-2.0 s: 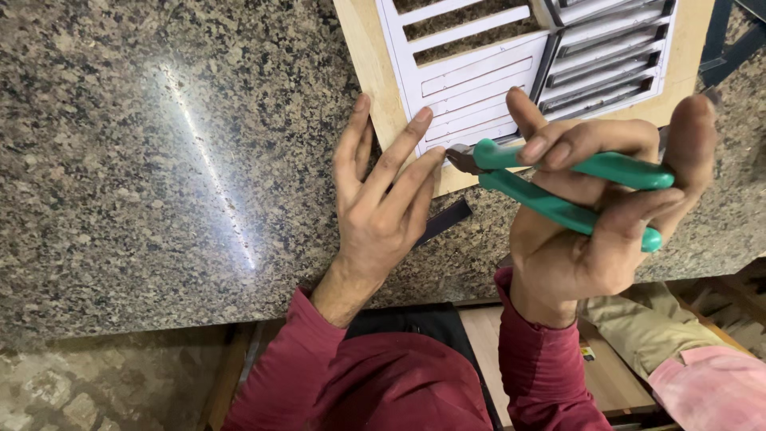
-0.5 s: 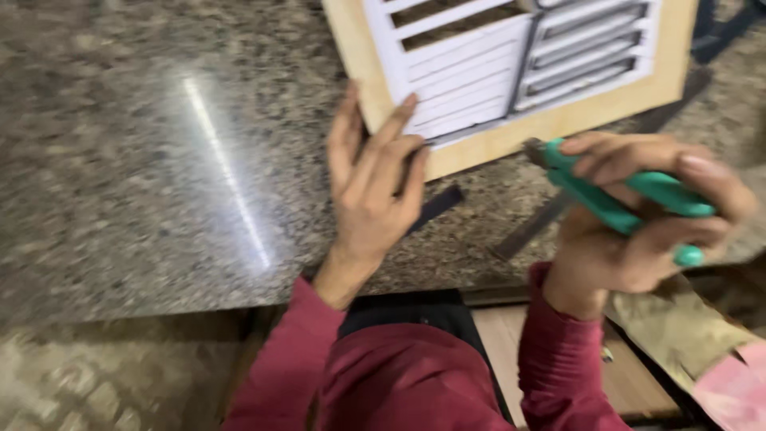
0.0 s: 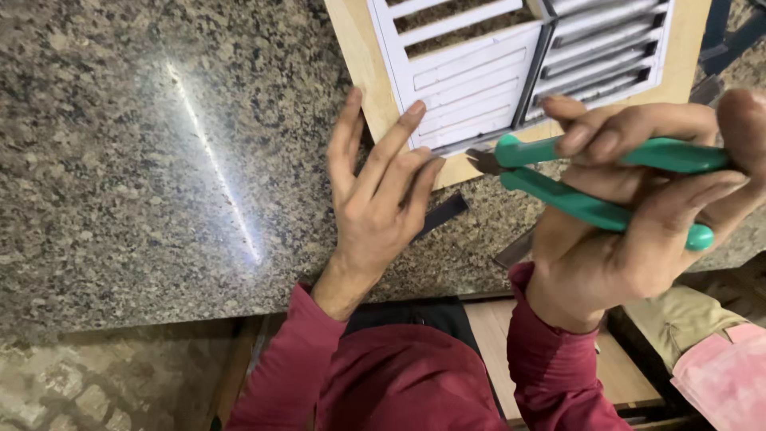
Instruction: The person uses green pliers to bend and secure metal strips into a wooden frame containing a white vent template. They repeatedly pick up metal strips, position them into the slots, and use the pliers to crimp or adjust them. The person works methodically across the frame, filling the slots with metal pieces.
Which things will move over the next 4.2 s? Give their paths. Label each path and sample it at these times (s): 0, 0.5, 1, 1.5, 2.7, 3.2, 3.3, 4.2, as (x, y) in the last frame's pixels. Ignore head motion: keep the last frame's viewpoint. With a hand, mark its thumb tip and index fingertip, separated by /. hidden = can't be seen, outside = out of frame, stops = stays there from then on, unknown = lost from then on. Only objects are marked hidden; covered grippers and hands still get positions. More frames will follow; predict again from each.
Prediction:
green-handled pliers: (574, 177) (549, 155) (531, 143) (469, 104) (559, 241) (554, 235) (546, 225) (665, 170)
left hand: (440, 162)/(426, 157) (430, 158)/(421, 153) (432, 156)/(420, 150) (428, 159)/(424, 150) (433, 155)/(420, 139) (430, 159)/(432, 147) (433, 160)/(431, 151) (440, 169)/(440, 157)
right hand: (697, 219)/(658, 174) (657, 155)/(600, 129) (646, 93)/(572, 94) outside/(473, 22) (661, 291)/(609, 238) (640, 286)/(596, 238) (639, 279)/(594, 237) (722, 225)/(717, 208)

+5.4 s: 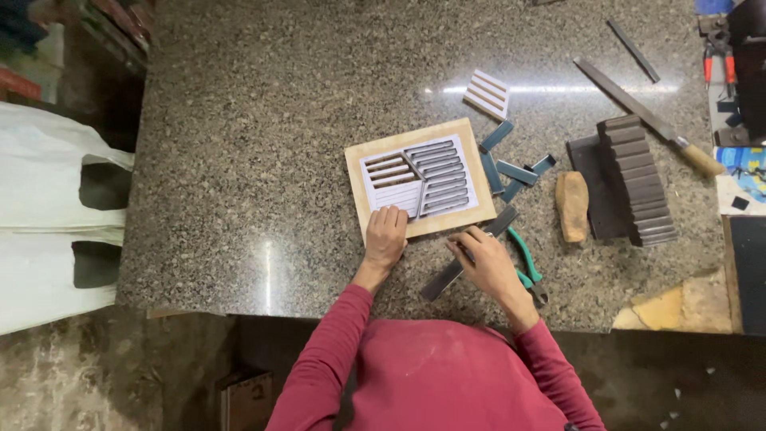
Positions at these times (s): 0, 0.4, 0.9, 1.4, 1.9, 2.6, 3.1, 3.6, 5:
long angled metal strip: (421, 199) (419, 196) (385, 184) (332, 138) stops
short dark blue metal strip: (397, 256) (397, 256) (397, 256) (397, 256) (388, 255) (330, 224) (335, 220) stops
short hooked metal strip: (541, 166) (541, 166) (541, 166) (541, 166) (541, 166) (541, 166) (555, 160) (558, 157) (397, 202)
left hand: (400, 225)/(402, 220) (397, 215)/(397, 213) (373, 199)/(371, 200) (343, 189)/(343, 185) (382, 265)/(376, 251) (331, 231)/(324, 217) (374, 237)/(364, 212) (372, 237)/(374, 218) (383, 204)/(385, 200)
right hand: (450, 247)/(452, 238) (463, 256)/(464, 250) (463, 256)/(464, 249) (459, 257)/(460, 252) (456, 245)/(456, 239) (534, 188)/(538, 176) (527, 172)/(534, 161) (583, 143)/(585, 139) (430, 201)/(432, 191)

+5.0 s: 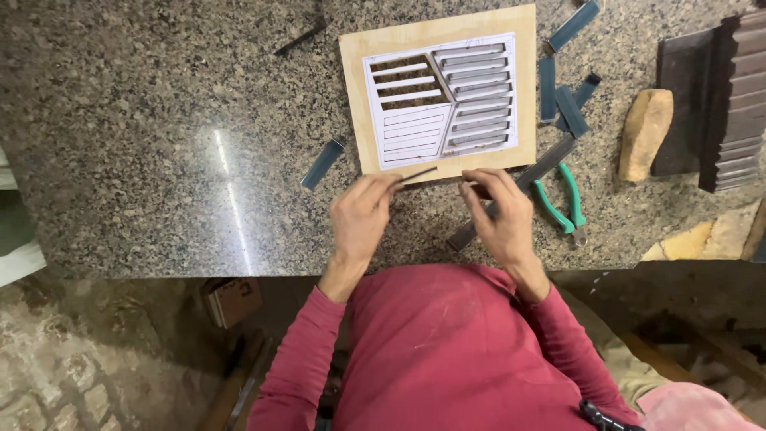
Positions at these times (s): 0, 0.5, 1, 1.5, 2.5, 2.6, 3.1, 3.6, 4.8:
short hooked metal strip: (414, 176) (415, 186) (407, 183) (411, 169) (411, 173) (401, 184) (387, 180) (320, 168) (328, 130)
blue metal strip: (572, 26) (572, 26) (572, 26) (572, 26) (572, 26) (572, 26) (572, 26) (580, 15) (455, 194)
left hand: (396, 184)/(399, 177) (397, 181)/(395, 174) (394, 185)/(390, 180) (394, 184)/(391, 178) (393, 188)/(392, 181) (387, 186)/(387, 178) (372, 187)/(372, 180) (321, 170)/(315, 167) (322, 127)/(310, 109)
right hand: (463, 188)/(467, 172) (443, 193)/(443, 183) (445, 192)/(445, 182) (451, 195)/(451, 186) (460, 193)/(460, 183) (470, 193)/(469, 183) (596, 125)/(601, 120) (563, 20)/outside (469, 200)/(471, 189)

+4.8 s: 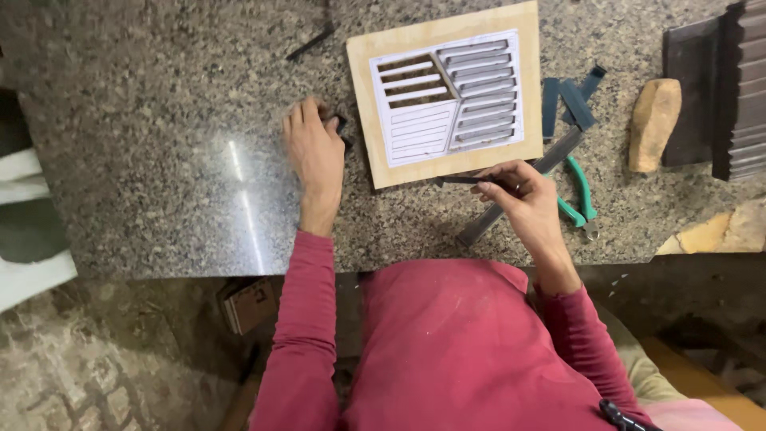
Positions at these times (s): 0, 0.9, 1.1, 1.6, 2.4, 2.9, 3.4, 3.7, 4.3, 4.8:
short hooked metal strip: (339, 126) (323, 153) (339, 177) (339, 167) (493, 180) (408, 162) (419, 152) stops
blue metal strip: (469, 180) (486, 179) (482, 182) (484, 188) (570, 100) stops
left hand: (333, 121)/(321, 104) (318, 132)/(318, 121) (336, 157)/(344, 133) (342, 155)/(342, 148) (496, 188)/(501, 170) (395, 168)/(396, 158) (398, 161)/(397, 150) (399, 163)/(398, 151) (398, 161)/(396, 150) (378, 160)/(377, 147)
right hand: (484, 183)/(485, 172) (499, 189)/(504, 178) (496, 189)/(499, 179) (497, 197)/(501, 185) (535, 190)/(537, 181) (480, 170)/(470, 165) (476, 174)/(471, 169) (467, 172)/(462, 167) (450, 150)/(436, 141) (447, 152)/(437, 139)

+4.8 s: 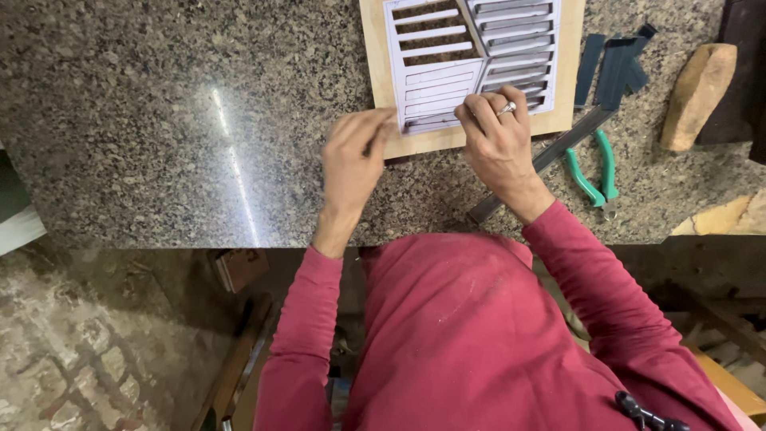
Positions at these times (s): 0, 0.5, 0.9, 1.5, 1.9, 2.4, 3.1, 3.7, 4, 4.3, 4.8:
green-handled pliers: (595, 174) (595, 174) (595, 174) (595, 174) (595, 174) (595, 174) (595, 174) (595, 174) (609, 167) (620, 162) (490, 128)
wooden board with white vent template: (472, 60) (472, 60) (472, 60) (472, 60) (472, 60) (472, 60) (472, 60) (472, 60) (472, 60) (472, 60) (456, 25)
wooden block: (698, 97) (698, 97) (698, 97) (623, 105) (473, 124) (459, 124) (444, 130) (678, 123) (664, 140) stops
short hooked metal strip: (431, 121) (431, 117) (429, 116) (434, 108) (427, 108) stops
left hand: (393, 127)/(393, 112) (409, 131)/(407, 120) (408, 129)/(407, 119) (411, 123)/(412, 114) (404, 122)/(406, 113) (400, 125)/(396, 99) (362, 146)/(359, 129) (423, 141)/(414, 107) (419, 135)/(407, 105) (413, 138)/(404, 102) (386, 56)/outside
right hand: (470, 123)/(460, 107) (470, 123)/(458, 105) (469, 122)/(462, 103) (639, 140)/(665, 108) (478, 166)/(498, 123) (462, 175)/(468, 139) (461, 181)/(460, 139) (661, 169)/(716, 149) (583, 178)/(636, 142) (607, 165)/(638, 137) (483, 104)/(488, 112)

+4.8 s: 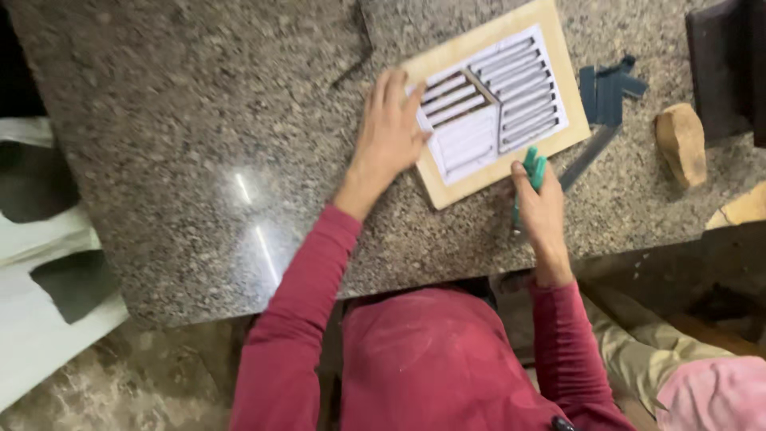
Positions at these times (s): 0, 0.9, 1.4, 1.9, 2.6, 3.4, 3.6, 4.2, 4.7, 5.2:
green-handled pliers: (529, 182) (643, 218) (628, 208) (600, 190) (588, 159) (579, 152) (577, 151) (574, 143) (568, 121) (547, 103)
wooden board with white vent template: (491, 105) (482, 174) (481, 165) (460, 179) (445, 200) stops
left hand: (430, 134)/(419, 83) (519, 275)/(525, 245) (452, 175)/(422, 134) (454, 195)/(426, 159) (512, 161)/(505, 153) (514, 163)/(505, 157) (514, 163)/(505, 157) (512, 165)/(503, 157) (514, 162)/(505, 156) (521, 161)/(509, 147)
right hand: (519, 162)/(523, 167) (650, 190)/(638, 170) (628, 180)/(648, 185) (614, 177)/(631, 162) (650, 173)/(662, 143) (630, 159)/(640, 134) (627, 159)/(639, 134) (623, 150)/(618, 131) (612, 83)/(583, 111) (575, 36)/(565, 59)

